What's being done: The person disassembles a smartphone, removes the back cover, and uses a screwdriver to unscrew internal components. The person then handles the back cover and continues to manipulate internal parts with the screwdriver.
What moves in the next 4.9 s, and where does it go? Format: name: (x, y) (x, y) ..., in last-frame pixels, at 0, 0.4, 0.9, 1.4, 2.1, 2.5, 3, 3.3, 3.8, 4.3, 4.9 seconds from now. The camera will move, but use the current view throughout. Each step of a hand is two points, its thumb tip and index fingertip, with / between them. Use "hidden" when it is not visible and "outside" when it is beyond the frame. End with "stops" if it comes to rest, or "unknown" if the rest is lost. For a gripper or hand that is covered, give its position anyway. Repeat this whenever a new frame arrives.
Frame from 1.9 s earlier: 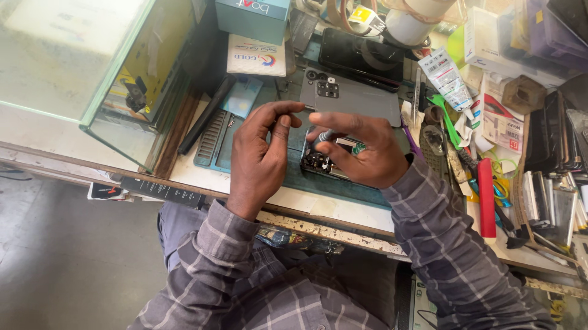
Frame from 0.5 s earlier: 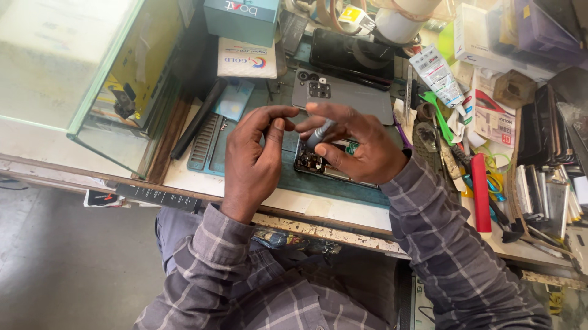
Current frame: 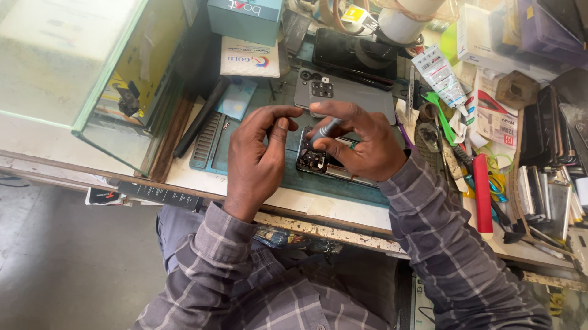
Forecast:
small grey precision screwdriver: (324, 131) (324, 130) (353, 98) (413, 74) (418, 73) (411, 95) (408, 105) (413, 104) (403, 114) (401, 121) (401, 131)
opened smartphone with exposed internals: (340, 159) (340, 159) (340, 159) (342, 161) (337, 155) (342, 153) (349, 139) stops
left hand: (284, 118)/(297, 113) (288, 121)/(300, 117) (316, 146)/(309, 130) (332, 189)/(322, 118) (319, 179)/(319, 118) (331, 141)/(328, 115) (344, 125)/(336, 98) (330, 135)/(322, 110) (326, 134)/(310, 110) (324, 127)/(309, 105) (327, 122)/(315, 104)
right hand: (317, 148)/(314, 105) (317, 147)/(316, 103) (345, 107)/(362, 54) (399, 78)/(433, 31) (410, 86)/(424, 36) (408, 109)/(400, 87) (404, 117)/(400, 95) (402, 118)/(404, 78) (395, 129)/(393, 92) (393, 135)/(389, 103) (401, 145)/(397, 117)

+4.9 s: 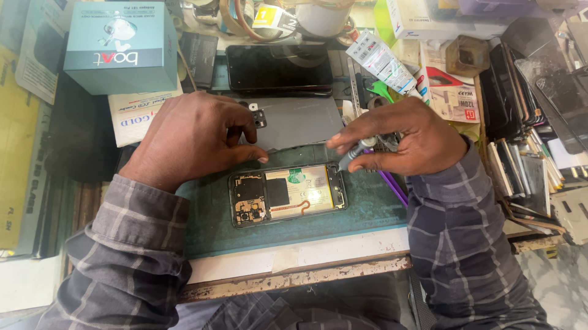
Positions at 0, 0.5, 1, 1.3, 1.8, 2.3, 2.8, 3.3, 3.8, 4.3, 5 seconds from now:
small grey precision screwdriver: (352, 156) (351, 156) (347, 143) (346, 144) (345, 145) (357, 143) (355, 147) (353, 150) (353, 151) (351, 171) (366, 146)
left hand: (264, 160)/(245, 138) (263, 154)/(247, 134) (264, 154)/(248, 135) (264, 153)/(249, 133) (261, 141)/(248, 125) (260, 140)/(247, 123) (259, 140)/(246, 123) (259, 140)/(245, 124) (259, 141)/(245, 124) (259, 141)/(245, 124) (256, 132)/(244, 121)
right hand: (356, 171)/(342, 141) (351, 174)/(338, 143) (343, 160)/(332, 129) (342, 164)/(329, 126) (342, 163)/(322, 121) (349, 164)/(333, 124) (346, 168)/(330, 131) (347, 174)/(329, 135) (347, 176)/(331, 137) (352, 197)/(329, 162) (354, 169)/(341, 129)

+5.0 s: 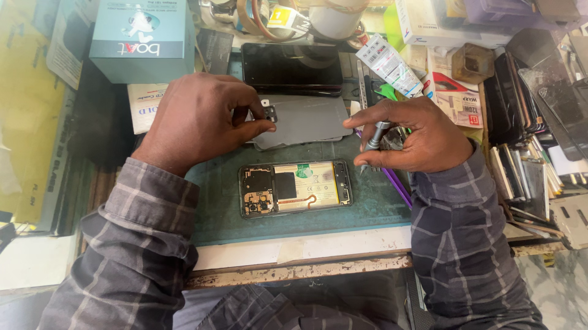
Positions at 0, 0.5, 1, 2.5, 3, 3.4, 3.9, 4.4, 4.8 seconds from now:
small grey precision screwdriver: (373, 143) (367, 144) (366, 145) (397, 102) (395, 191) (386, 187) stops
right hand: (360, 166)/(349, 126) (356, 170)/(342, 127) (355, 169)/(343, 127) (379, 115)/(397, 62) (381, 200)/(420, 160) (376, 190)/(404, 153) (378, 195)/(400, 157) (372, 198)/(395, 160) (386, 191)/(400, 156)

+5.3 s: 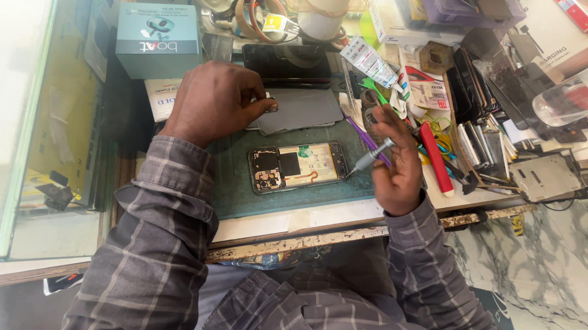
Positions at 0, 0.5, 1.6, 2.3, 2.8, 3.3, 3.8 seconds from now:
small grey precision screwdriver: (370, 158) (370, 156) (373, 158) (376, 154) (373, 155) (373, 155) (380, 145)
right hand: (374, 155)/(381, 120) (376, 159)/(382, 122) (367, 164)/(387, 123) (376, 159)/(399, 115) (371, 162)/(389, 121) (371, 162)/(387, 123) (379, 151)/(403, 114)

